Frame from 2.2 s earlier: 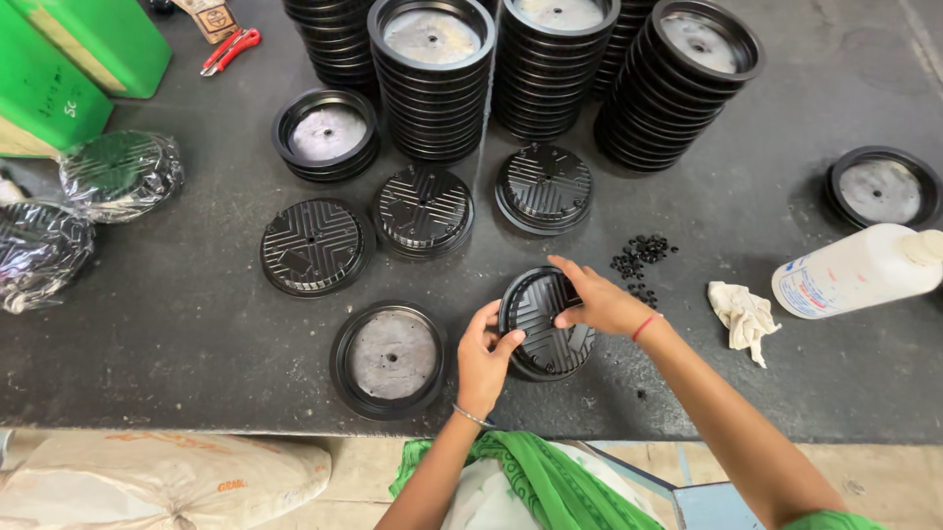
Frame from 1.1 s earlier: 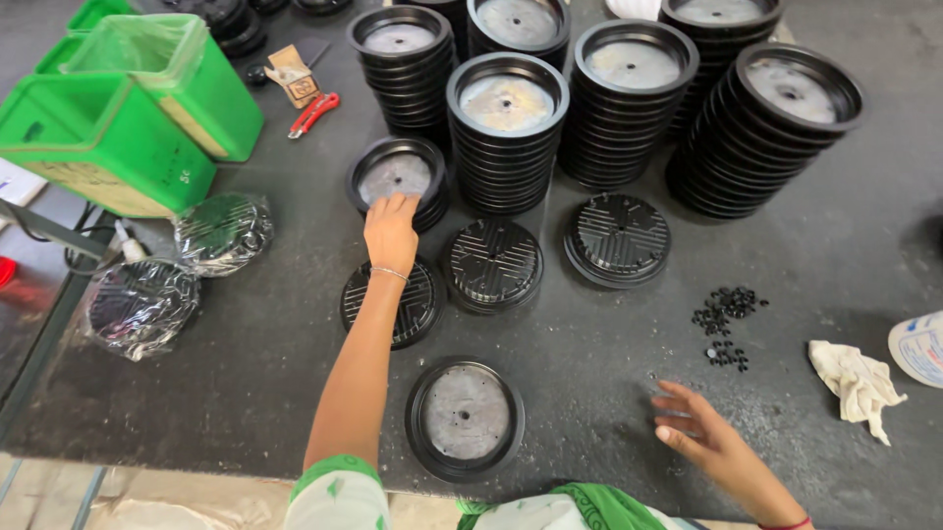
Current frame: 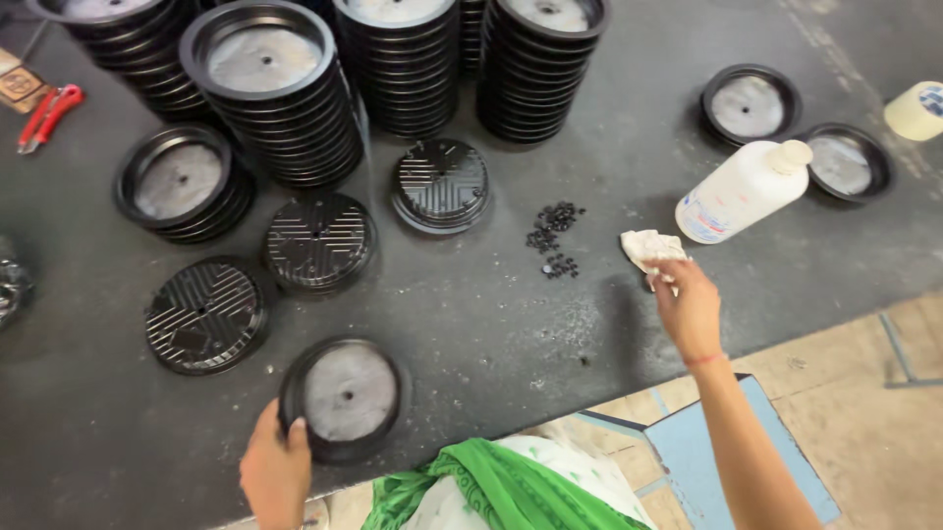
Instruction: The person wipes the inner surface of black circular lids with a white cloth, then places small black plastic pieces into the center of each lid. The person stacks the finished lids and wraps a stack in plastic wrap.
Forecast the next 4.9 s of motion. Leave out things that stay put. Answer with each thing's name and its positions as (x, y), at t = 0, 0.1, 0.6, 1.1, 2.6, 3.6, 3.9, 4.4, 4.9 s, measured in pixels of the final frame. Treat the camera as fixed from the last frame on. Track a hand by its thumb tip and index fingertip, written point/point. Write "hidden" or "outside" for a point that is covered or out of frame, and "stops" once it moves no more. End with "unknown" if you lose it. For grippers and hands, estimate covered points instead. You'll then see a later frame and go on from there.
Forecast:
black round lid with metal inner plate: (345, 397) (381, 375) (441, 336) (442, 337) (438, 340) (444, 332) (441, 332) stops
crumpled white cloth: (651, 252) (649, 254) (526, 302) (435, 275) (494, 318) (373, 368) (373, 368) (434, 393) (462, 291)
left hand: (300, 421)/(277, 400) (331, 388)/(312, 364) (444, 332)/(427, 306) (476, 350)/(438, 312) (491, 356)/(451, 323) (482, 409)/(471, 391) (355, 327)/(350, 316) (406, 310)/(403, 288) (407, 299)/(400, 292)
right hand: (653, 279)/(649, 261) (652, 266)/(653, 248) (551, 319)/(544, 306) (470, 291)/(451, 288) (506, 327)/(503, 316) (401, 381)/(388, 379) (392, 375)/(383, 376) (478, 402)/(456, 412) (482, 298)/(470, 296)

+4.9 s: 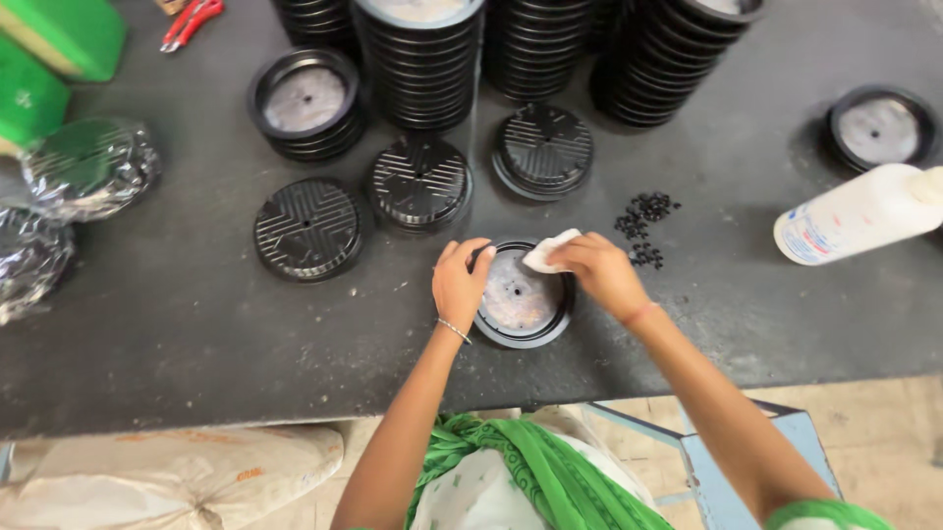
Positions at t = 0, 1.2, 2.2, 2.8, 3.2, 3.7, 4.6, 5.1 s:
black round lid with metal inner plate: (519, 293) (523, 285) (525, 289) (525, 287) (527, 288) (527, 289) (531, 285) (537, 282)
crumpled white cloth: (551, 252) (745, 276) stops
left hand: (491, 251)/(485, 243) (505, 340)/(518, 328) (467, 283)/(471, 278) (474, 281)/(480, 274) (476, 281)/(481, 275) (476, 281)/(480, 275) (491, 288)/(488, 270) (509, 293)/(498, 261)
right hand: (565, 264)/(554, 260) (684, 280)/(688, 268) (649, 281)/(655, 274) (542, 288)/(538, 276) (542, 287)/(536, 276) (542, 287)/(536, 276) (558, 265)/(554, 235) (558, 290)/(531, 219)

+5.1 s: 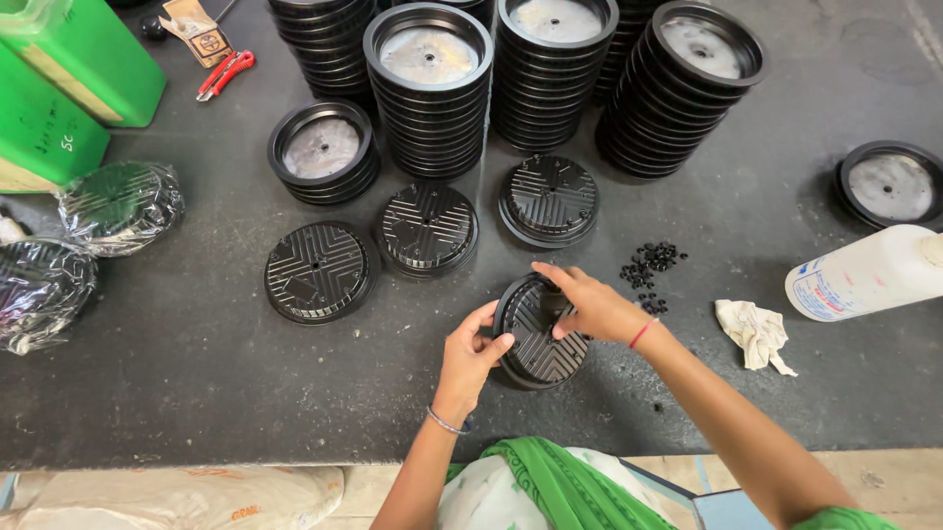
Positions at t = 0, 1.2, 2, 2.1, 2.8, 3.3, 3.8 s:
black round lid with metal inner plate: (541, 330) (312, 130) (319, 136) stops
black round lid with metal inner plate: (427, 224) (427, 224) (447, 238) (484, 275) (508, 357) (521, 349) (525, 351)
crumpled white cloth: (753, 333) (753, 333) (753, 333) (753, 333) (753, 333) (739, 319) (572, 367)
left hand: (512, 339)/(502, 305) (320, 174)/(333, 153) (442, 222)/(427, 194) (469, 255)/(454, 228) (464, 336)/(468, 319) (482, 321)/(480, 299) (547, 366)/(528, 332)
right hand: (562, 338)/(537, 265) (557, 391)/(550, 362) (513, 327)/(508, 306) (528, 306)/(523, 292) (543, 420)/(526, 402) (741, 325)/(737, 308) (583, 389)/(568, 368)

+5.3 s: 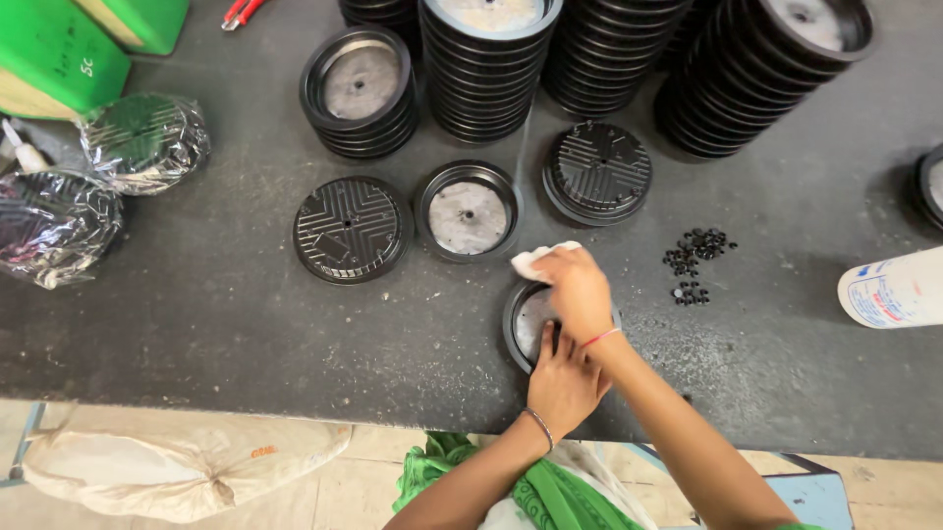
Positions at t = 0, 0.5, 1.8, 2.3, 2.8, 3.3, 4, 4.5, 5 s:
black round lid with metal inner plate: (557, 327) (563, 323) (489, 348) (452, 351) stops
black round lid with metal inner plate: (467, 212) (467, 212) (467, 212) (486, 228) (563, 307) (562, 313) (558, 316) (564, 305) (567, 303)
crumpled white cloth: (539, 261) (500, 337) (642, 334) (624, 357) (636, 334) (562, 251) (548, 249) (568, 251) (511, 303)
left hand: (608, 377)/(596, 342) (594, 401)/(593, 349) (457, 297)/(465, 277) (523, 274)/(520, 248) (611, 364)/(591, 310) (613, 357)/(597, 315) (606, 361)/(592, 324) (612, 354)/(599, 316) (622, 354)/(599, 304)
right hand: (554, 282)/(531, 267) (520, 354)/(496, 349) (667, 353)/(638, 345) (635, 365)/(622, 354) (643, 353)/(635, 337) (576, 266)/(566, 262) (556, 267)/(542, 259) (575, 259)/(570, 246) (525, 323)/(505, 307)

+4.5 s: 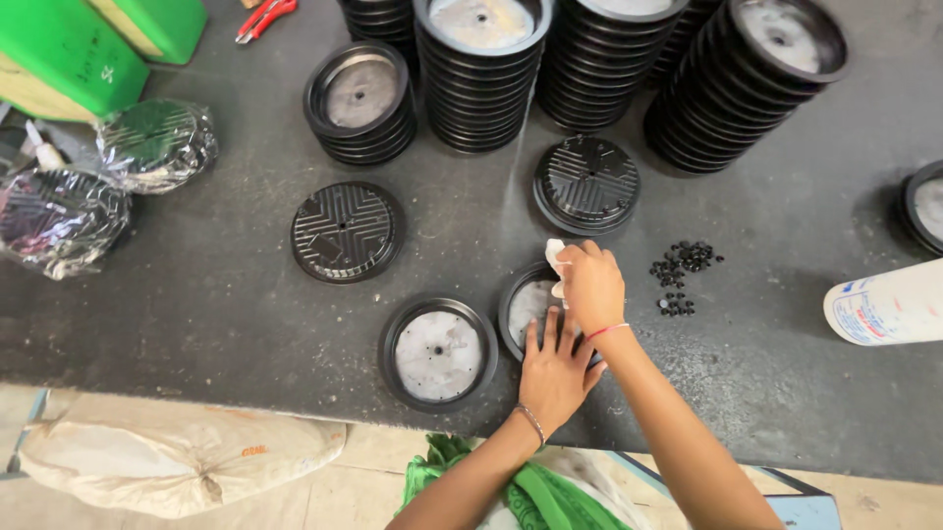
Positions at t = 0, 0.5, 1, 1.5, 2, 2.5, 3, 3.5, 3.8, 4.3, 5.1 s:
black round lid with metal inner plate: (553, 315) (556, 313) (561, 312) (558, 315) (557, 315) (558, 316) (565, 313) (579, 338) (581, 340) stops
crumpled white cloth: (557, 261) (498, 310) (501, 311) (546, 358) (572, 366) (762, 337) (802, 358) stops
left hand: (599, 365)/(587, 327) (609, 365)/(587, 315) (511, 264)/(506, 248) (536, 278)/(537, 259) (535, 275)/(540, 257) (525, 282)/(520, 264) (560, 365)/(569, 351) (535, 330)/(543, 320) stops
right hand: (565, 269)/(561, 257) (513, 330)/(494, 314) (509, 323)/(498, 312) (570, 383)/(543, 377) (594, 388)/(572, 381) (772, 362)/(750, 344) (715, 340)/(712, 325) (679, 312)/(684, 305) (687, 329)/(689, 319) (669, 324)/(674, 315) (604, 347)/(602, 334)

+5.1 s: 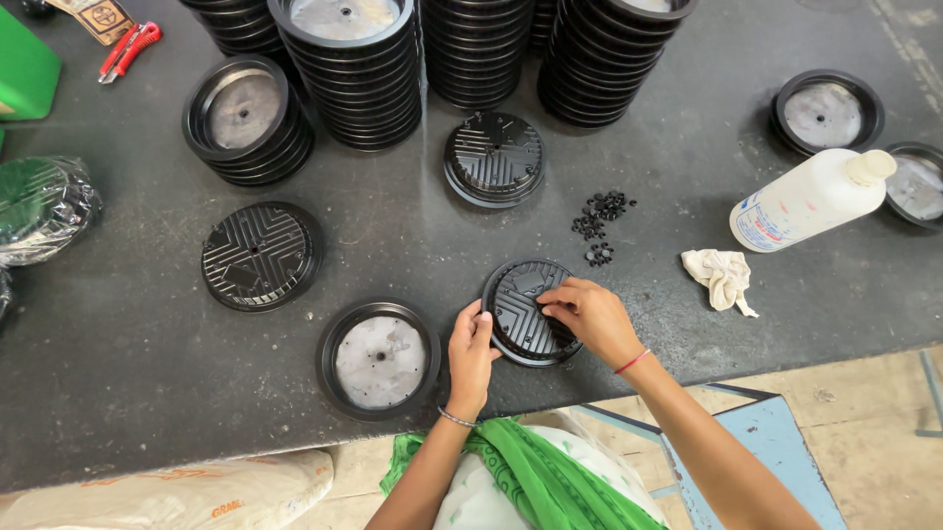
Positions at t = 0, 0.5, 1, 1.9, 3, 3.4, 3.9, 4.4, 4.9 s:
black round lid with metal inner plate: (379, 359) (379, 359) (379, 359) (379, 359) (379, 359) (379, 359) (379, 359) (381, 359) (470, 302)
black round lid with metal inner plate: (535, 311) (538, 306) (542, 303) (507, 281) (237, 103) (231, 102) stops
left hand: (486, 315)/(487, 301) (505, 321)/(490, 292) (515, 318)/(495, 282) (484, 312)/(483, 282) (278, 148)/(265, 118) (269, 157)/(269, 124) (268, 159)/(254, 117) (441, 395)/(428, 373) (416, 288)/(426, 283)
right hand: (547, 311)/(543, 299) (571, 286)/(568, 253) (557, 309)/(530, 239) (600, 284)/(604, 215) (572, 334)/(563, 303) (566, 340)/(555, 314) (549, 344)/(538, 319) (559, 344)/(554, 328) (592, 263)/(596, 255)

